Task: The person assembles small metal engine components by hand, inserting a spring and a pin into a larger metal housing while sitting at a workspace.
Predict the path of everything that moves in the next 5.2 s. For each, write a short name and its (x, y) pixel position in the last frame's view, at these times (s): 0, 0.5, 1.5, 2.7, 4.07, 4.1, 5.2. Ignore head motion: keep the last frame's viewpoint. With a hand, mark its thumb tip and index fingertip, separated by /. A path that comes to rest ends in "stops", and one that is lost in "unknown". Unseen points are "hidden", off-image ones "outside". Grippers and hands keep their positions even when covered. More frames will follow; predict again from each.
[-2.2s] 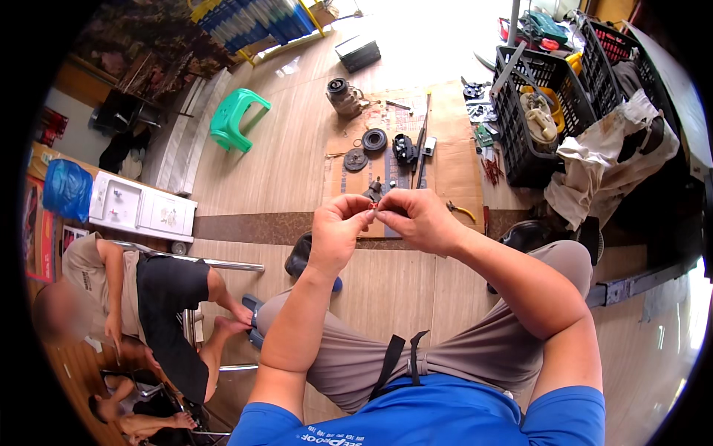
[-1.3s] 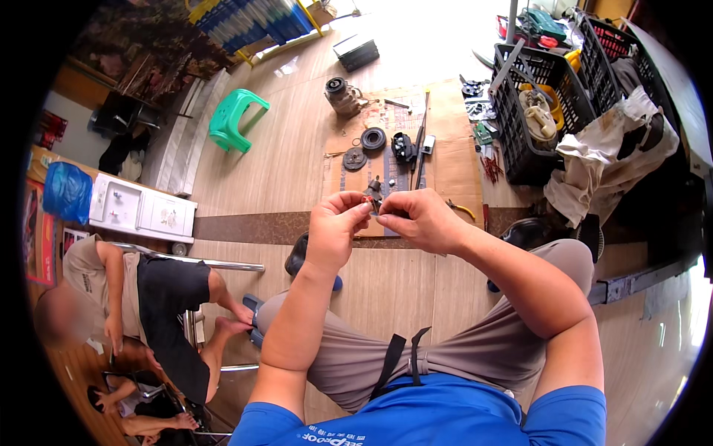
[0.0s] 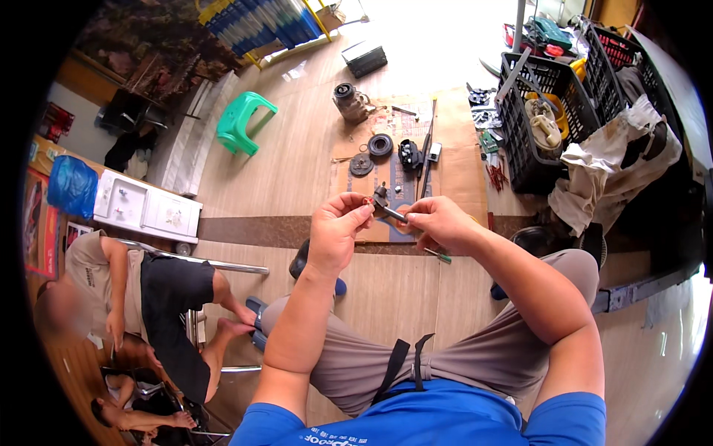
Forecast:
small copper wire coil: (369, 202) (380, 209) (375, 206) (374, 203) (393, 226) (392, 227) (376, 208)
left hand: (365, 206)/(366, 198) (379, 215)/(380, 209) (373, 210)/(373, 202) (371, 208)/(372, 203) (389, 232)/(393, 224) (389, 234)/(393, 225) (371, 213)/(373, 206)
right hand: (408, 217)/(403, 220) (390, 217)/(383, 215) (393, 224)/(394, 227) (405, 220)/(398, 223) (397, 223)/(404, 221) (397, 223)/(403, 221) (393, 225)/(395, 221)

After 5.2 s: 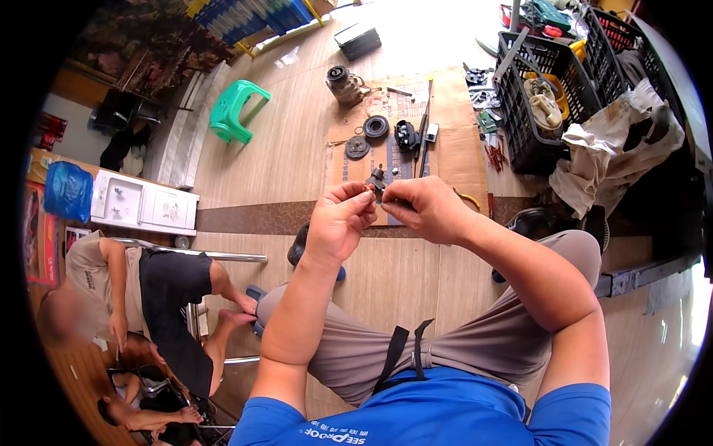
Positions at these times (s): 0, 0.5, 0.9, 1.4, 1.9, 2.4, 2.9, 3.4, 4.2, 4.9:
small copper wire coil: (371, 190) (397, 216) (363, 184) (368, 189) (374, 190) (391, 214) (392, 222) (383, 209) (377, 200) (372, 191)
left hand: (366, 195)/(367, 188) (394, 224)/(397, 212) (358, 188)/(360, 183) (367, 193)/(366, 185) (372, 195)/(371, 187) (386, 217)/(388, 208) (392, 224)/(393, 216) (381, 217)/(382, 209) (376, 207)/(377, 199) (366, 195)/(368, 189)
right hand: (388, 207)/(391, 203) (400, 186)/(402, 184) (397, 194)/(396, 200) (404, 177)/(393, 164) (384, 193)/(383, 199) (392, 198)/(398, 196) (388, 202)/(394, 200) (397, 205)/(398, 202) (395, 199)/(396, 203) (389, 207)/(393, 205)

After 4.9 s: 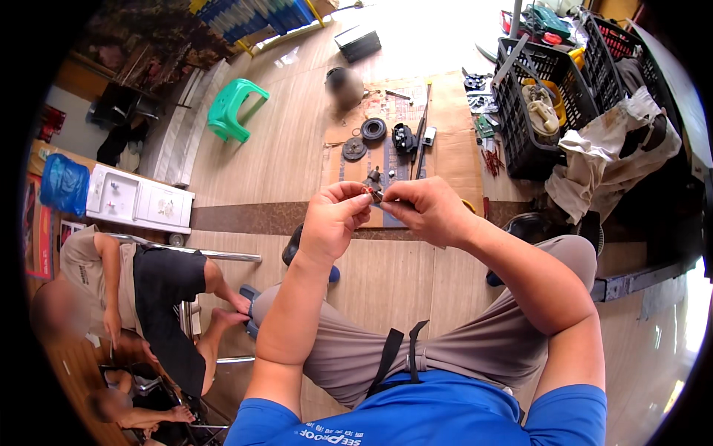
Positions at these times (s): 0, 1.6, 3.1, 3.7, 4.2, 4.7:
small copper wire coil: (370, 192) (381, 208) (374, 195) (371, 195) (371, 193) (396, 253)
left hand: (364, 195)/(366, 190) (377, 212)/(378, 205) (372, 201)/(371, 193) (369, 202)/(370, 194) (369, 198)/(368, 192) (389, 254)/(390, 249)
right hand: (387, 208)/(391, 206) (398, 185)/(401, 188) (384, 201)/(386, 196) (389, 194)/(392, 197) (379, 213)/(384, 209) (405, 216)/(412, 213)

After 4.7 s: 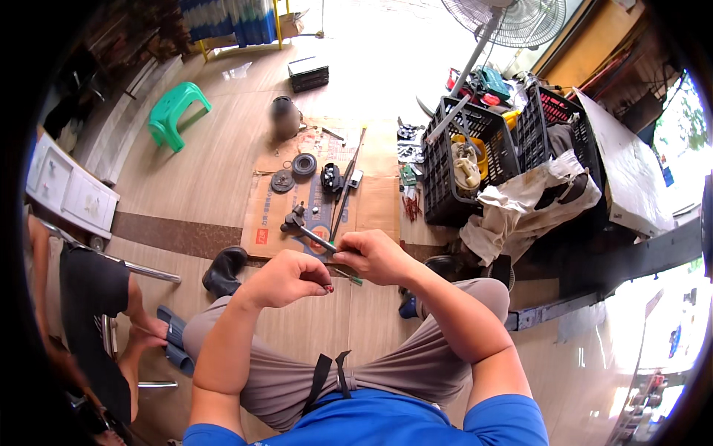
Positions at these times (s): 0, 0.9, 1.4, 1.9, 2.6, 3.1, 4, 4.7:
small copper wire coil: (330, 289) (279, 243) (301, 246) (319, 262) (292, 240) (303, 245) (315, 257) (318, 262)
left hand: (323, 289)/(325, 285) (277, 247)/(277, 242) (298, 249)/(299, 245) (314, 264)/(315, 257) (291, 244)/(291, 238) (303, 248)/(302, 244) (312, 262)/(313, 255) (314, 265)/(316, 260)
right hand: (339, 256)/(344, 254) (334, 241)/(329, 233) (314, 252)/(312, 252) (319, 248)/(322, 247) (315, 258)/(315, 257) (314, 254)/(307, 249) (319, 247)/(320, 248) (319, 248)/(320, 248)

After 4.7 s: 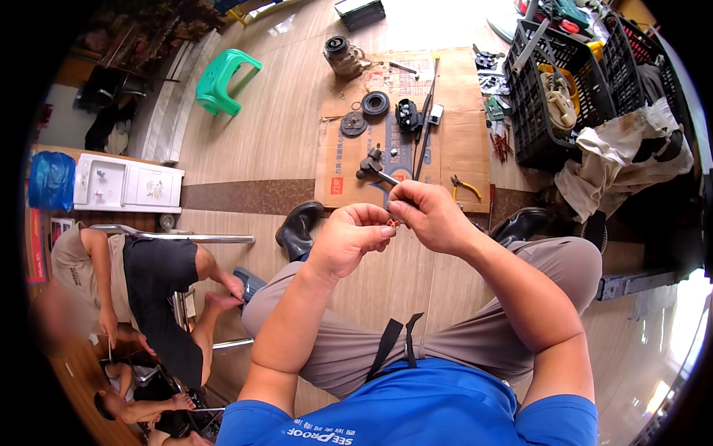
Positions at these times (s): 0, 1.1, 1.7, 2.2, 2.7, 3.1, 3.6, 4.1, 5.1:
small copper wire coil: (393, 224) (394, 222) (397, 228) (399, 234) (348, 187) (372, 201) (379, 206) (385, 218) (355, 190)
right hand: (393, 206)/(396, 206) (395, 206)/(399, 203) (405, 182)/(408, 183) (404, 190)/(405, 190) (406, 202)/(406, 205) (386, 207)/(376, 185) (389, 207)/(392, 205) (394, 198)/(396, 202) (398, 207)/(398, 203)

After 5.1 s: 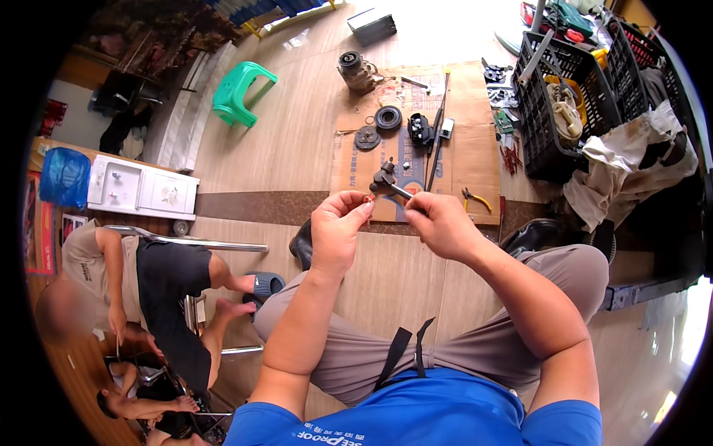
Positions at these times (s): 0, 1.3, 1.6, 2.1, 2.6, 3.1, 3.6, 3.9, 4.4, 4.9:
small copper wire coil: (369, 200) (389, 214) (377, 205) (400, 229) (387, 216) (389, 218) (397, 230) stops
left hand: (368, 203)/(366, 196) (388, 222)/(388, 213) (377, 211)/(377, 204) (398, 237)/(400, 229) (384, 221)/(383, 214) (385, 222)/(385, 217) (395, 236)/(397, 229) stops
right hand: (409, 216)/(409, 213) (405, 207)/(407, 207) (396, 225)/(399, 222) (410, 201)/(412, 201) (425, 199)/(427, 195) (400, 223)/(403, 216) (403, 215)/(405, 214) stops

